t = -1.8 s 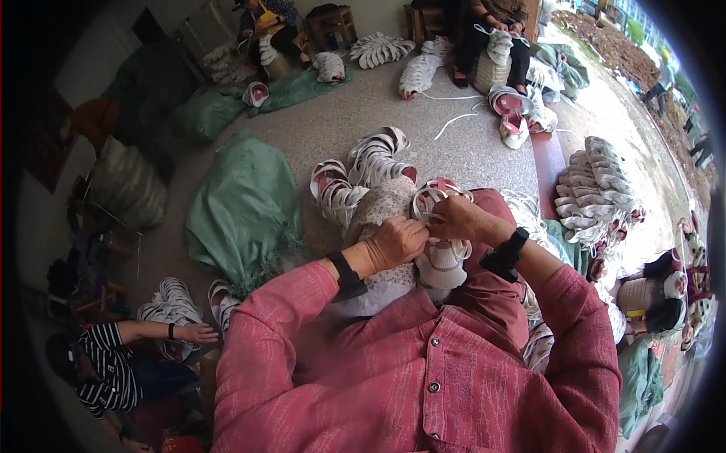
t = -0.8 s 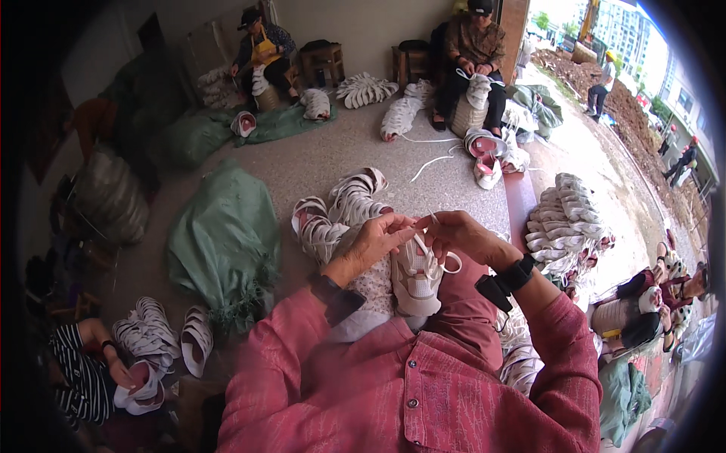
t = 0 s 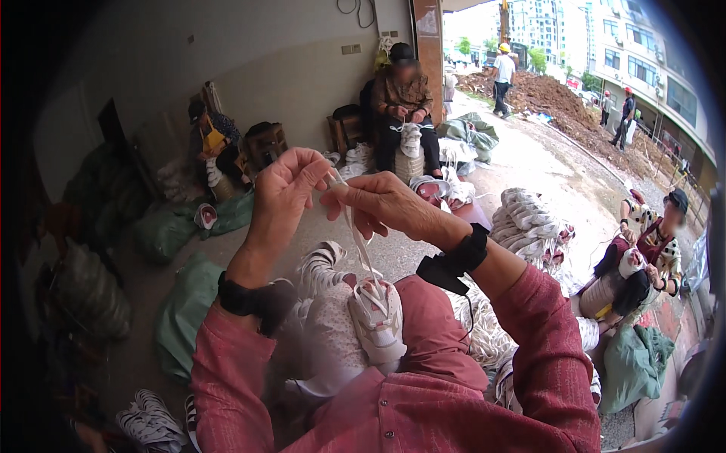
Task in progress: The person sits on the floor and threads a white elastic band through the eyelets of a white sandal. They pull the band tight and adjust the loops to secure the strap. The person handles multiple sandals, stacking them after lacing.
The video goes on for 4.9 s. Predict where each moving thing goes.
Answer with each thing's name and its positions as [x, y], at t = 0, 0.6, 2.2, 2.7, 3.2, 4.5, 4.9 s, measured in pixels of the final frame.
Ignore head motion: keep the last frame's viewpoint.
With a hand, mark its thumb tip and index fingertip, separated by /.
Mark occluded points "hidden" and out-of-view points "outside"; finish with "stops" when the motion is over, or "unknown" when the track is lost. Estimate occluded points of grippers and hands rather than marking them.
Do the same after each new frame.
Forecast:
white flat shoelace: [358, 240] [350, 169] [404, 225] [413, 232] [426, 242] [394, 325] [401, 329]
left hand: [324, 161]/[327, 166] outside [385, 297]/[391, 297] [351, 295]/[355, 299] [416, 343]/[419, 340] [388, 314]/[388, 306] [389, 318]/[390, 314]
right hand: [338, 191]/[333, 214] [319, 1]/[291, 41] unknown

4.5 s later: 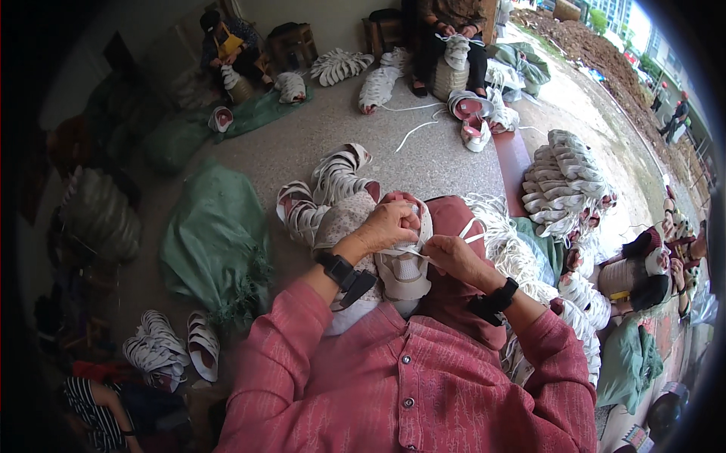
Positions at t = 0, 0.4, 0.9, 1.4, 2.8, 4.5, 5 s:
white flat shoelace: [420, 254] [427, 260] [425, 246] [427, 253] [357, 241] [391, 237] [385, 231]
left hand: [414, 239]/[415, 229] [415, 243]/[417, 239] [418, 244]/[420, 239] [417, 244]/[418, 237] [271, 216]/[267, 209] [358, 201]/[350, 197] [343, 210]/[354, 215]
right hand: [427, 252]/[427, 259] [432, 251]/[430, 257] [428, 246]/[425, 220] [432, 253]/[429, 239] [431, 228]/[428, 226] [408, 231]/[415, 224] [437, 227]/[444, 242]

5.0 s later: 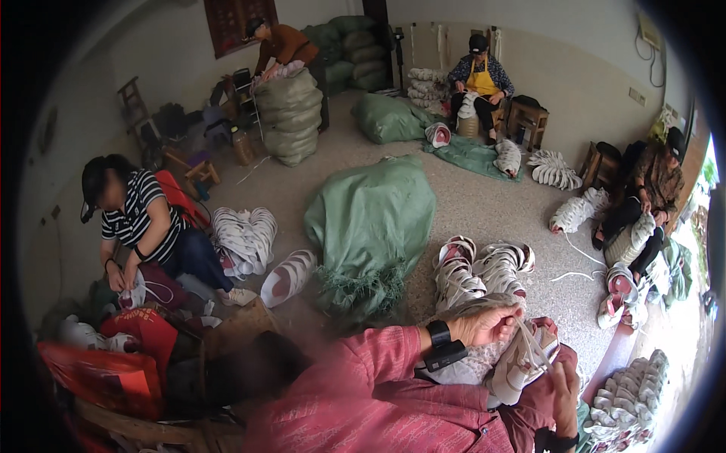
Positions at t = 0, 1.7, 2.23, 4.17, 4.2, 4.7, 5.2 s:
white flat shoelace: [531, 343] [439, 293] [450, 291] [520, 362] [520, 362] [518, 361] [507, 362]
left hand: [519, 306]/[521, 315] [360, 208]/[366, 208] [373, 188]/[381, 191] [515, 352]/[511, 350] [516, 352]/[512, 351] [512, 353]/[529, 341] [514, 357]/[521, 344]
right hand: [561, 368]/[555, 381] [521, 362]/[528, 360] [516, 358]/[520, 354] [529, 358]/[527, 353] [528, 357]/[527, 353] [535, 352]/[534, 348] [523, 359]/[523, 353]

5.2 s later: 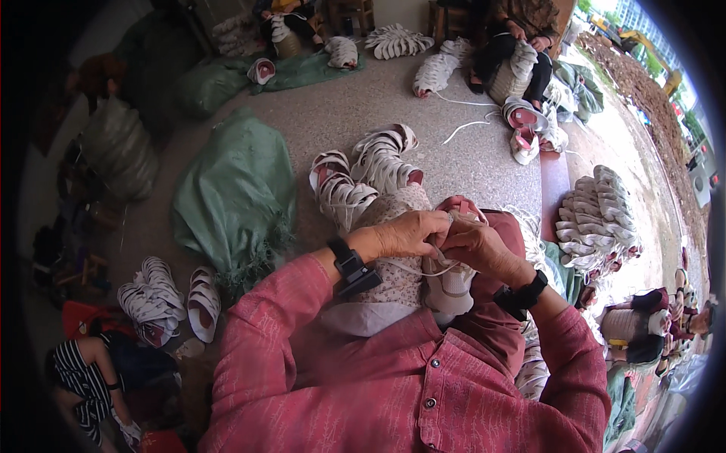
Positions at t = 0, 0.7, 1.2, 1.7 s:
white flat shoelace: [431, 270] [477, 244] [496, 242] [506, 240]
left hand: [435, 259]/[434, 242] [450, 262]/[442, 254] [449, 260]/[451, 252] [467, 258]/[478, 241]
right hand: [448, 255]/[443, 250] [538, 186]/[523, 189] [630, 210]/[627, 209] [645, 206]/[640, 200]

